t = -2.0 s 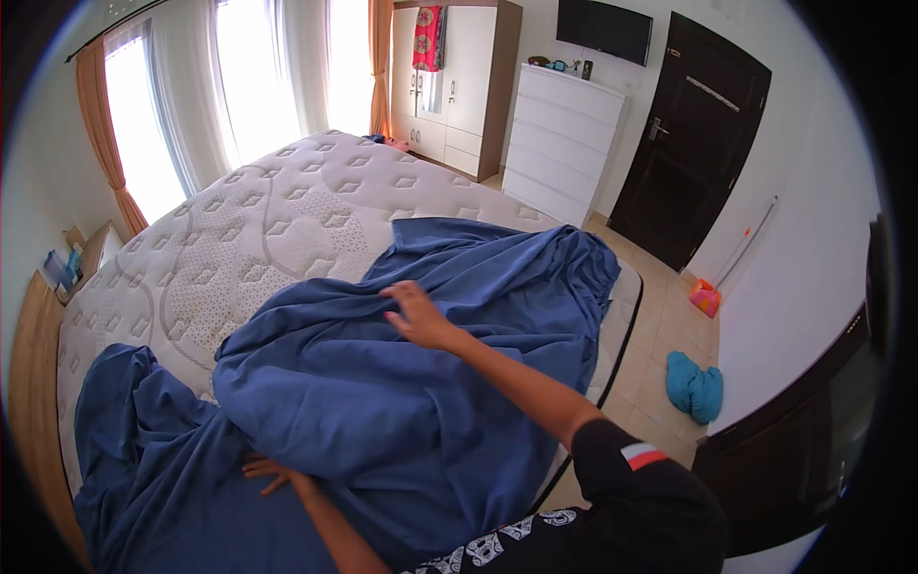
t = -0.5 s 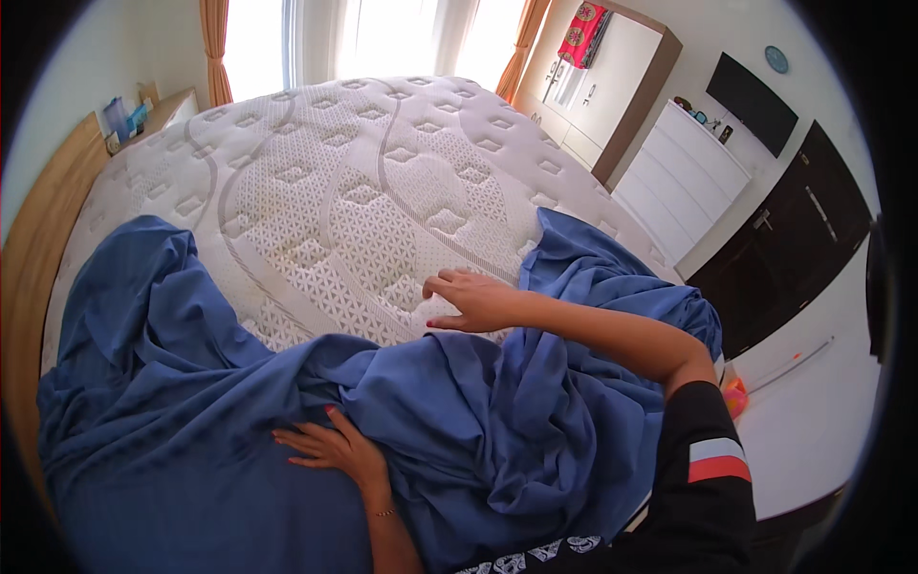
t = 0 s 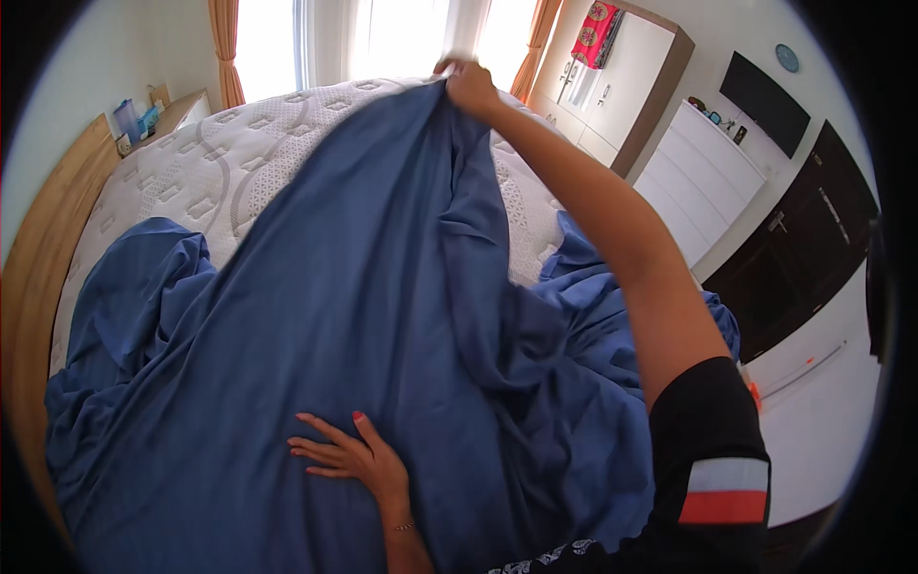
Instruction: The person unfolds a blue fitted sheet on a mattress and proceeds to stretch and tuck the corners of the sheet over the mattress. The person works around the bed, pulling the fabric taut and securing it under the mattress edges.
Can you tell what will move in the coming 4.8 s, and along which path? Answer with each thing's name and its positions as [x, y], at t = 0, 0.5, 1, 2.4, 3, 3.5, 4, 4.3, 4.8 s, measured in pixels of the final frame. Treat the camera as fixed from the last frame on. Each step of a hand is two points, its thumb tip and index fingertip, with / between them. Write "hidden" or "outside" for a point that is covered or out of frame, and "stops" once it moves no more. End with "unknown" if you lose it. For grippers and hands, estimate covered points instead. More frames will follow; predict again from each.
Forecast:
blue fitted sheet: [373, 337] [380, 371] [382, 450] [390, 356] [411, 323] [451, 358] [487, 364] [527, 369] [502, 333]
left hand: [354, 416]/[300, 421] [358, 418]/[306, 418] [289, 456]/[259, 443] [366, 449]/[329, 407] [426, 486]/[354, 418] [410, 445]/[354, 403] [566, 469]/[561, 436] [571, 447]/[550, 422] [646, 428]/[611, 395]
right hand: [453, 70]/[434, 70] [394, 231]/[421, 220] [462, 521]/[431, 526] [454, 295]/[484, 280] [483, 123]/[480, 79] [623, 458]/[638, 425] [645, 472]/[639, 464] [641, 546]/[630, 537] [681, 435]/[680, 415]

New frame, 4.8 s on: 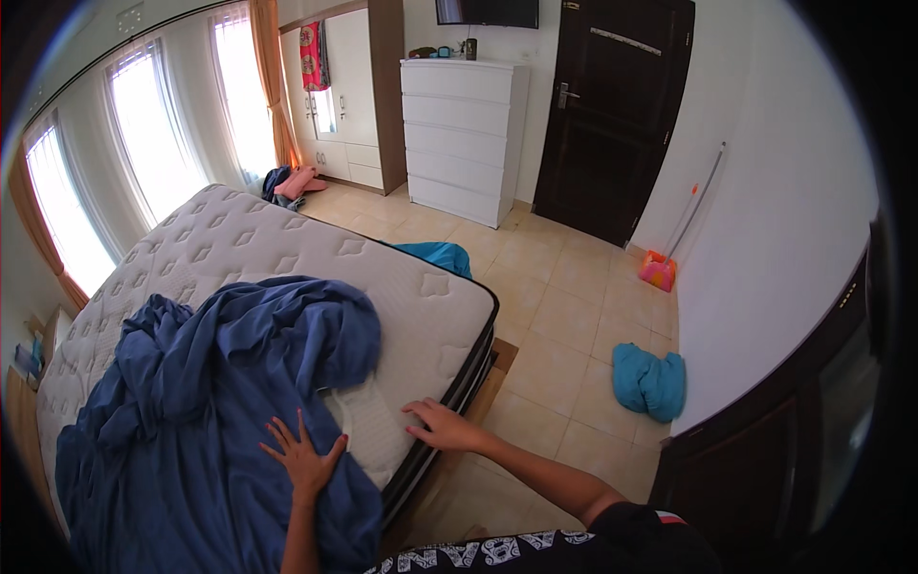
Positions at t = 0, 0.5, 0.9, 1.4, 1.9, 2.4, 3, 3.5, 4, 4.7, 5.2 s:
blue fitted sheet: [222, 409] [222, 401] [216, 395] [241, 370] [239, 404] [232, 422] [236, 401] [246, 423] [242, 425] [243, 443] [241, 445]
left hand: [346, 442]/[298, 425] [328, 426]/[302, 419] [330, 433]/[301, 416] [337, 426]/[292, 410] [390, 407]/[344, 393] [404, 369]/[378, 364] [400, 361]/[380, 356] [438, 340]/[401, 340] [455, 327]/[445, 335] [448, 324]/[439, 333] [441, 323]/[431, 337]
right hand: [408, 432]/[403, 408] [340, 365]/[350, 364] [357, 311]/[353, 316] [407, 282]/[396, 289] [424, 328]/[412, 319] [351, 290]/[343, 297] [341, 191]/[329, 197] [358, 278]/[351, 277] [327, 292]/[321, 288] [320, 281]/[315, 277] [314, 287]/[306, 276]

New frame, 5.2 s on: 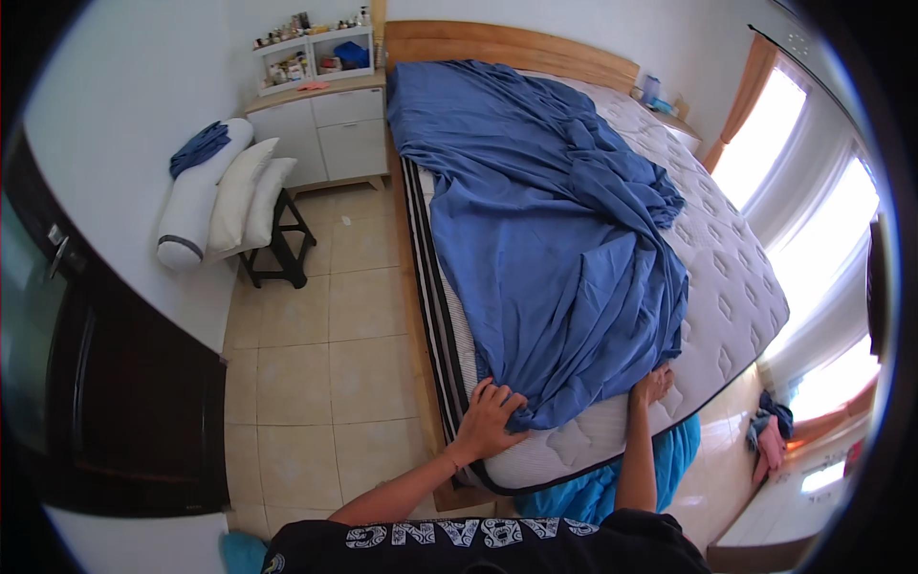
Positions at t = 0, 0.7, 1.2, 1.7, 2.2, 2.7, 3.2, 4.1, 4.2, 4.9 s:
blue fitted sheet: [545, 230] [549, 240] [580, 240] [563, 256] [588, 273] [569, 268] [590, 296] [571, 298] [576, 300] [557, 292]
left hand: [528, 430]/[521, 403] [499, 427]/[497, 409] [498, 435]/[499, 421] [488, 436]/[480, 426] [473, 427]/[470, 410] [452, 474]/[449, 463] [432, 487]/[426, 469] [454, 496]/[462, 485] [452, 514]/[462, 506] [435, 467]/[443, 463]
right hand: [651, 360]/[666, 361] [678, 326]/[662, 318] [687, 267]/[673, 263] [786, 331]/[781, 327] [624, 419]/[639, 374] [678, 365]/[678, 344] [756, 325]/[775, 307] [588, 434]/[584, 434] [596, 471]/[589, 467] [580, 464]/[575, 437]

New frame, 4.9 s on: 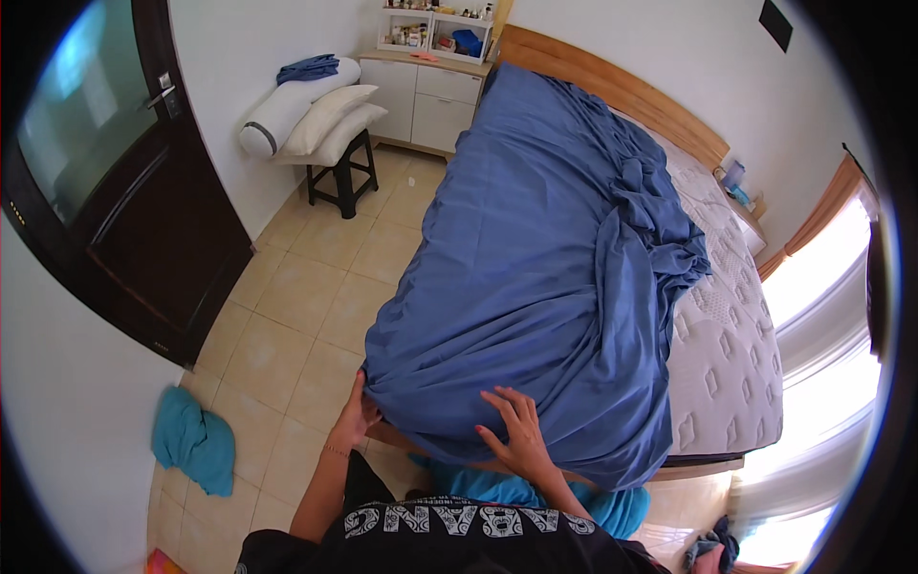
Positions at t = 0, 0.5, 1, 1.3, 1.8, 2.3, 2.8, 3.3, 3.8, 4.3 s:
blue fitted sheet: [545, 280] [522, 278] [503, 258] [515, 223] [549, 225] [531, 288] [532, 287] [539, 286] [567, 306] [591, 301]
left hand: [367, 375]/[379, 385] [317, 366]/[348, 361] [273, 316]/[316, 302] [301, 226]/[361, 193] [427, 222]/[472, 183] [374, 379]/[382, 380] [361, 385]/[372, 384] [402, 353]/[394, 350] [421, 361]/[422, 335] [478, 368]/[476, 333]
right hand: [484, 428]/[489, 395] [459, 424]/[467, 407] [461, 395]/[454, 366] [572, 324]/[572, 292] [647, 359]/[654, 320] [401, 481]/[402, 450] [447, 441]/[447, 435] [405, 441]/[408, 434] [512, 466]/[522, 456] [624, 442]/[655, 441]

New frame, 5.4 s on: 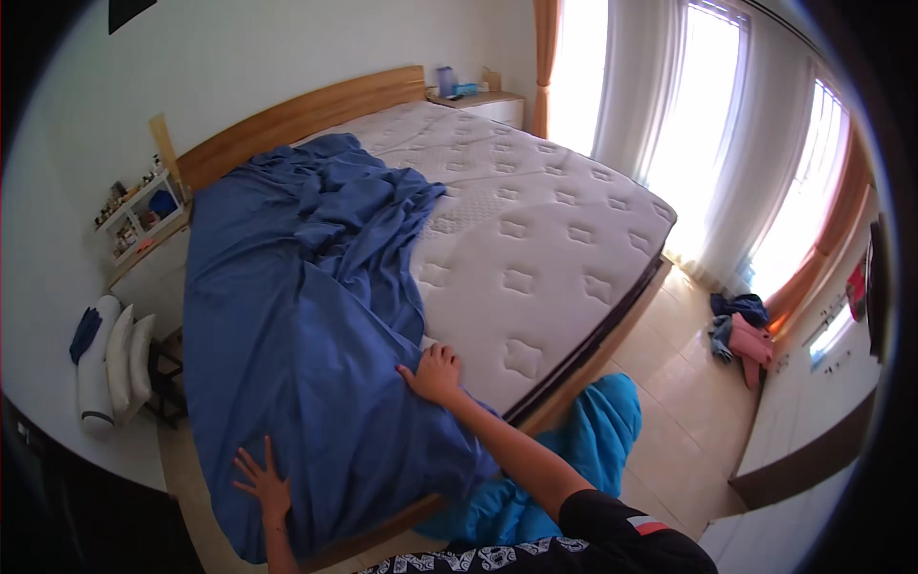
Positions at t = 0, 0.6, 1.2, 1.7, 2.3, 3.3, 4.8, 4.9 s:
blue fitted sheet: [308, 337] [306, 323] [358, 317] [351, 317] [368, 320] [410, 301] [476, 272] [476, 272]
left hand: [285, 476]/[265, 444] [271, 462]/[270, 426] [306, 453]/[278, 423] [303, 453]/[277, 427] [303, 453]/[280, 426] [318, 393]/[294, 374] [547, 296]/[524, 284] [544, 295]/[524, 282]
right hand: [400, 369]/[426, 352] [431, 293]/[410, 303] [543, 281]/[558, 264] [537, 297]/[520, 290] [537, 316]/[541, 305] [546, 318]/[558, 297] [570, 298]/[566, 273] [571, 298]/[566, 274]

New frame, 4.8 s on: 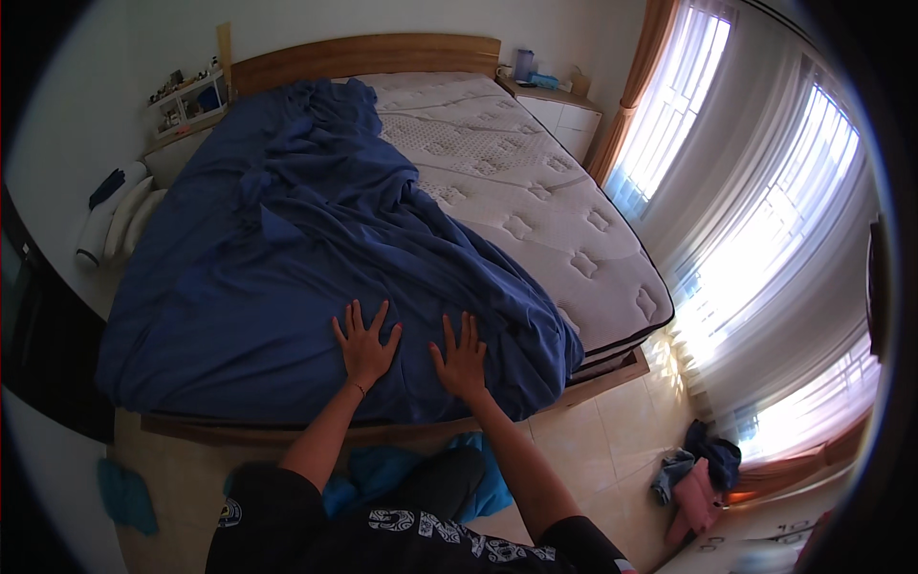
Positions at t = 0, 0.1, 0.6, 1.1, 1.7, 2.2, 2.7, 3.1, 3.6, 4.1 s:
blue fitted sheet: [323, 265] [323, 265] [320, 256] [314, 278] [338, 285] [336, 270] [362, 276] [357, 273] [382, 284] [375, 276]
left hand: [399, 329]/[383, 303] [397, 326]/[384, 301] [384, 324]/[381, 307] [471, 319]/[429, 301] [519, 322]/[482, 318] [513, 305]/[498, 304] [576, 320]/[541, 297] [548, 314]/[533, 287] [585, 325]/[588, 294] [602, 332]/[593, 315]
right hand: [433, 347]/[449, 316] [434, 348]/[448, 318] [438, 243]/[434, 238] [438, 254]/[455, 226] [418, 263]/[422, 243] [447, 239]/[430, 253] [480, 222]/[458, 237] [495, 217]/[478, 226] [544, 210]/[526, 218] [538, 231]/[528, 217]

